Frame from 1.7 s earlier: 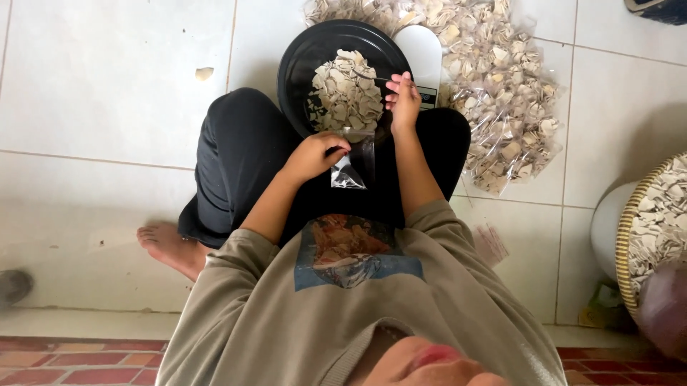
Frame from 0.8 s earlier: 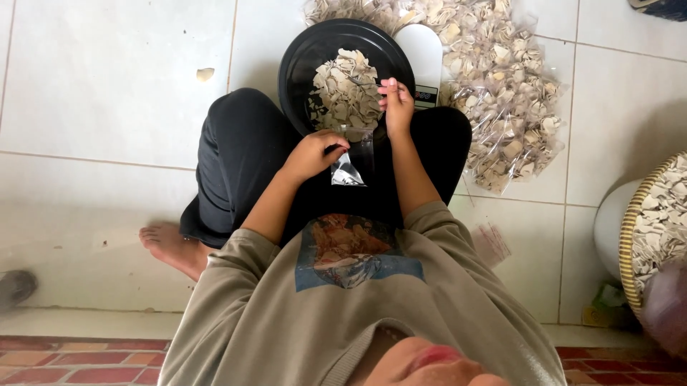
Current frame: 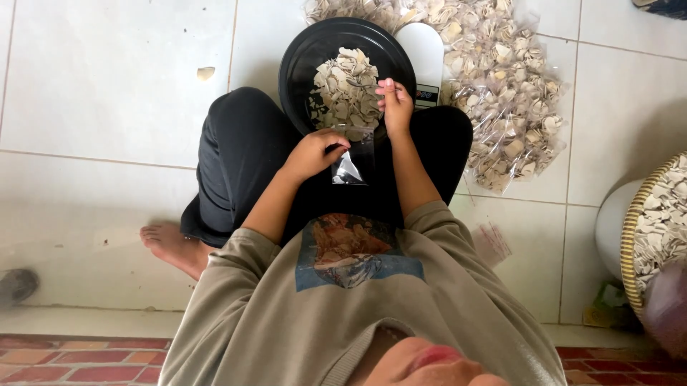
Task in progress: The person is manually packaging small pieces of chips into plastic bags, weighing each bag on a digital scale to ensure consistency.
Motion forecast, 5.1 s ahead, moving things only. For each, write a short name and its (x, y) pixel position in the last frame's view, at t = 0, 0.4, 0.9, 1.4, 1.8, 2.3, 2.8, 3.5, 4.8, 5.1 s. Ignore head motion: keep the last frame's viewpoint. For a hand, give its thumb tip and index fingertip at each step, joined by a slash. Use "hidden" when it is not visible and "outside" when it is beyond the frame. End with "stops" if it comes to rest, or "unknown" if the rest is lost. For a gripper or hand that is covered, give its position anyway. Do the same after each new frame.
metal spoon: (371, 86) (370, 88) (369, 88) (368, 88) (367, 89) (365, 93) (362, 96) (370, 91) (375, 64) (372, 97)
small clear plastic bag: (352, 158) (352, 157) (352, 158) (352, 157) (352, 158) (351, 158) (350, 159) (359, 161) (323, 98) (324, 98)
left hand: (348, 149)/(351, 146) (348, 150)/(352, 146) (348, 150)/(351, 145) (347, 150)/(351, 146) (348, 150)/(351, 146) (347, 151)/(351, 146) (347, 152)/(351, 147) (352, 156)/(354, 152) (325, 122)/(329, 120) (326, 120)/(326, 118)
right hand: (389, 79)/(380, 82) (385, 80)/(378, 83) (384, 80)/(377, 85) (380, 82)/(375, 85) (378, 81)/(373, 85) (376, 84)/(371, 88) (370, 86)/(368, 90) (383, 91)/(379, 87) (404, 65)/(394, 61) (388, 85)/(379, 92)

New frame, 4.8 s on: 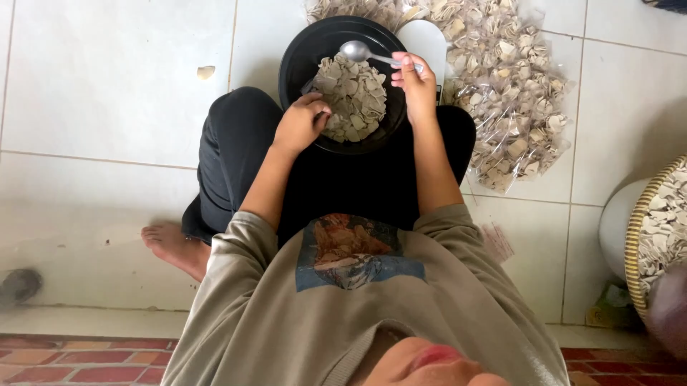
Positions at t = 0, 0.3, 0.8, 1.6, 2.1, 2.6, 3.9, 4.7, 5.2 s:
metal spoon: (376, 57) (373, 91) (370, 89) (371, 81) (372, 66) (353, 76) (366, 67) (370, 75) (362, 87)
right hand: (406, 57)/(395, 54) (389, 78)/(380, 86) (384, 90)/(378, 85) (392, 81)/(383, 76) (406, 65)/(389, 62) (364, 63)/(351, 74) (392, 69)/(380, 64) (389, 60)/(376, 69) (374, 86)/(365, 81)

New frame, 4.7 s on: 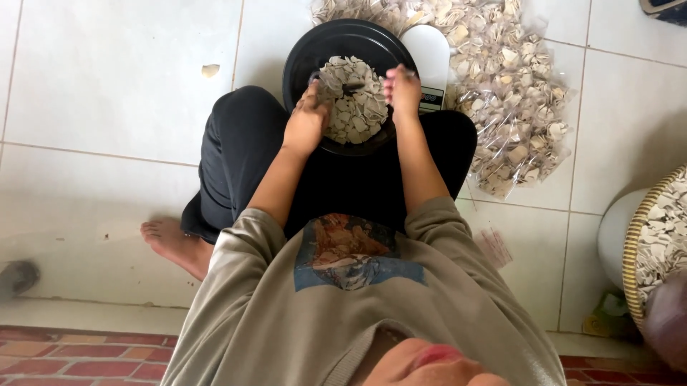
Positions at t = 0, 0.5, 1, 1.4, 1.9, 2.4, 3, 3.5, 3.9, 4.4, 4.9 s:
metal spoon: (380, 80) (370, 92) (374, 80) (366, 67) (344, 78) (369, 88) (373, 70) (362, 75) (378, 75) (412, 105) (430, 95)
small clear plastic bag: (330, 86) (328, 89) (328, 88) (324, 88) (326, 87) (330, 88) (333, 89) (327, 88) (336, 88) (347, 98) (350, 95)
left hand: (327, 115)/(329, 109) (331, 116)/(330, 113) (332, 114)/(331, 112) (329, 117)/(325, 119) (325, 110)/(326, 99) (335, 106)/(332, 103) (337, 117)/(336, 114) (332, 111)/(327, 112) (336, 111)/(337, 109) (340, 110)/(344, 105) (351, 124)/(351, 85)
right hand: (400, 66)/(387, 74) (382, 91)/(373, 86) (390, 81)/(380, 75) (398, 66)/(384, 65) (354, 73)/(343, 75) (398, 80)/(386, 83) (393, 75)/(381, 69) (392, 62)/(373, 69) (392, 76)/(378, 82) (356, 111)/(355, 110) (364, 96)/(363, 97)

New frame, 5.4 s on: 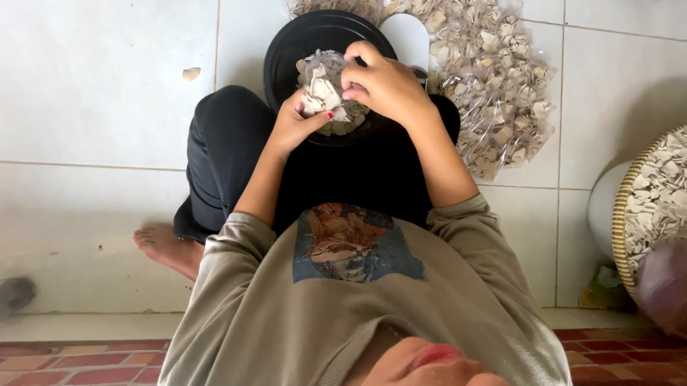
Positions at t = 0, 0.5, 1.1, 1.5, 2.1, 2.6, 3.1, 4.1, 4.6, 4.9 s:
black plastic bowl of chips: (332, 78) (332, 78) (332, 78) (332, 78) (332, 78) (334, 75) (320, 62) (322, 65) (331, 67) (331, 63)
metal spoon: (415, 73) (416, 73) (414, 74) (416, 57) (418, 42) (443, 60) (457, 111) (463, 100) hidden hidden
small clear plastic bag: (323, 89) (326, 94) (323, 91) (380, 47) (405, 32) (409, 38) (409, 38) (409, 38) (423, 34) (488, 56)
left hand: (331, 113)/(328, 91) (328, 107)/(327, 85) (325, 108)/(322, 81) (311, 102)/(310, 88) (308, 105)/(309, 95) (335, 147)/(332, 138) (335, 132)/(334, 120) (335, 143)/(336, 120) (337, 148)/(341, 122) (338, 144)/(341, 120)
right hand: (345, 94)/(354, 89) (346, 92)/(353, 91) (346, 93)/(354, 91) (394, 42)/(398, 46) (410, 45)/(417, 30) (438, 59)/(446, 43) (441, 114)/(436, 94) (438, 84)/(427, 74) (438, 63)/(432, 49) (492, 74)/(491, 52)

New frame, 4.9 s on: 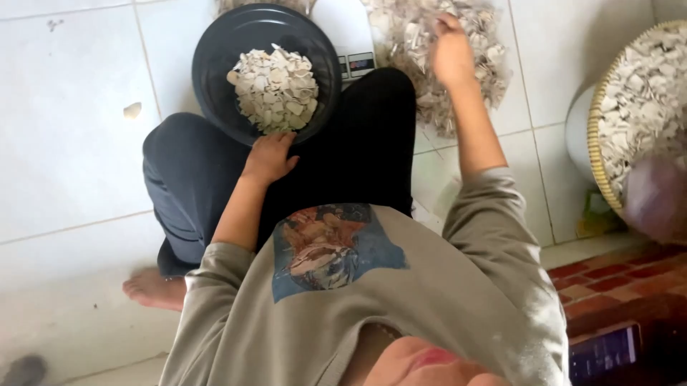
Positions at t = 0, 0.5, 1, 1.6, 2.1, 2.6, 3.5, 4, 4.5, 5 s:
black plastic bowl of chips: (267, 75) (272, 77) (274, 80) (274, 83) (256, 94) stops
metal spoon: hidden hidden hidden hidden (371, 135) (325, 124) (305, 121) (295, 120) (306, 88) (309, 96)
small clear plastic bag: hidden hidden hidden (437, 177) (363, 116) (298, 135) (292, 125) (284, 131) (296, 155) (307, 168)
left hand: (298, 157)/(294, 132) (302, 159)/(298, 133) (303, 160)/(300, 133) (305, 162)/(301, 138) (307, 145)/(304, 125) (297, 146)/(291, 127) (296, 150)/(290, 134) (284, 156)/(285, 141) (277, 158)/(282, 154) (294, 158)/(298, 158)
right hand: (436, 44)/(430, 21) (503, 121)/(514, 124) (489, 129)/(493, 126) (430, 167)/(440, 161) (366, 126)/(370, 119) (303, 140)/(300, 114) (305, 144)/(309, 135) (302, 151)/(301, 145) (324, 53)/(314, 71) (304, 80)/(312, 94)

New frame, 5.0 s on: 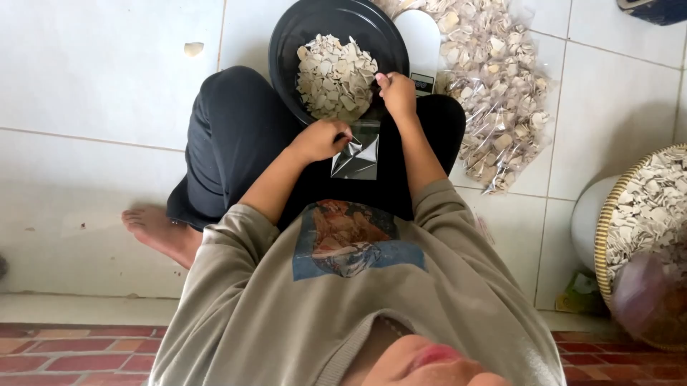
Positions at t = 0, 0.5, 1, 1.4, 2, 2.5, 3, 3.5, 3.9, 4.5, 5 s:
metal spoon: (377, 88) (349, 71) (345, 87) (336, 81) (366, 50) (365, 45) (367, 77) (350, 77) (352, 59) (349, 57) (378, 53)
small clear plastic bag: (355, 151) (357, 157) (352, 158) (348, 155) (342, 110) (328, 89) (312, 77) (321, 85) (329, 90) (322, 88) (316, 81)
left hand: (347, 139)/(350, 140) (349, 145)/(352, 147) (349, 147)/(351, 144) (347, 143)/(350, 139) (327, 113)/(329, 110) (319, 97)/(319, 92) (303, 90)/(306, 87) (313, 103)/(314, 99) (321, 103)/(324, 100) (317, 104)/(319, 99) (314, 105)/(314, 103)
right hand: (379, 72)/(379, 88) (365, 50)/(354, 68) (348, 76)/(341, 86) (345, 69)/(334, 75) (397, 23)/(379, 39) (389, 26)/(375, 38) (382, 62)/(371, 70) (368, 75)/(355, 73) (383, 58)/(366, 57) (362, 28)/(348, 49) (388, 41)/(382, 44)

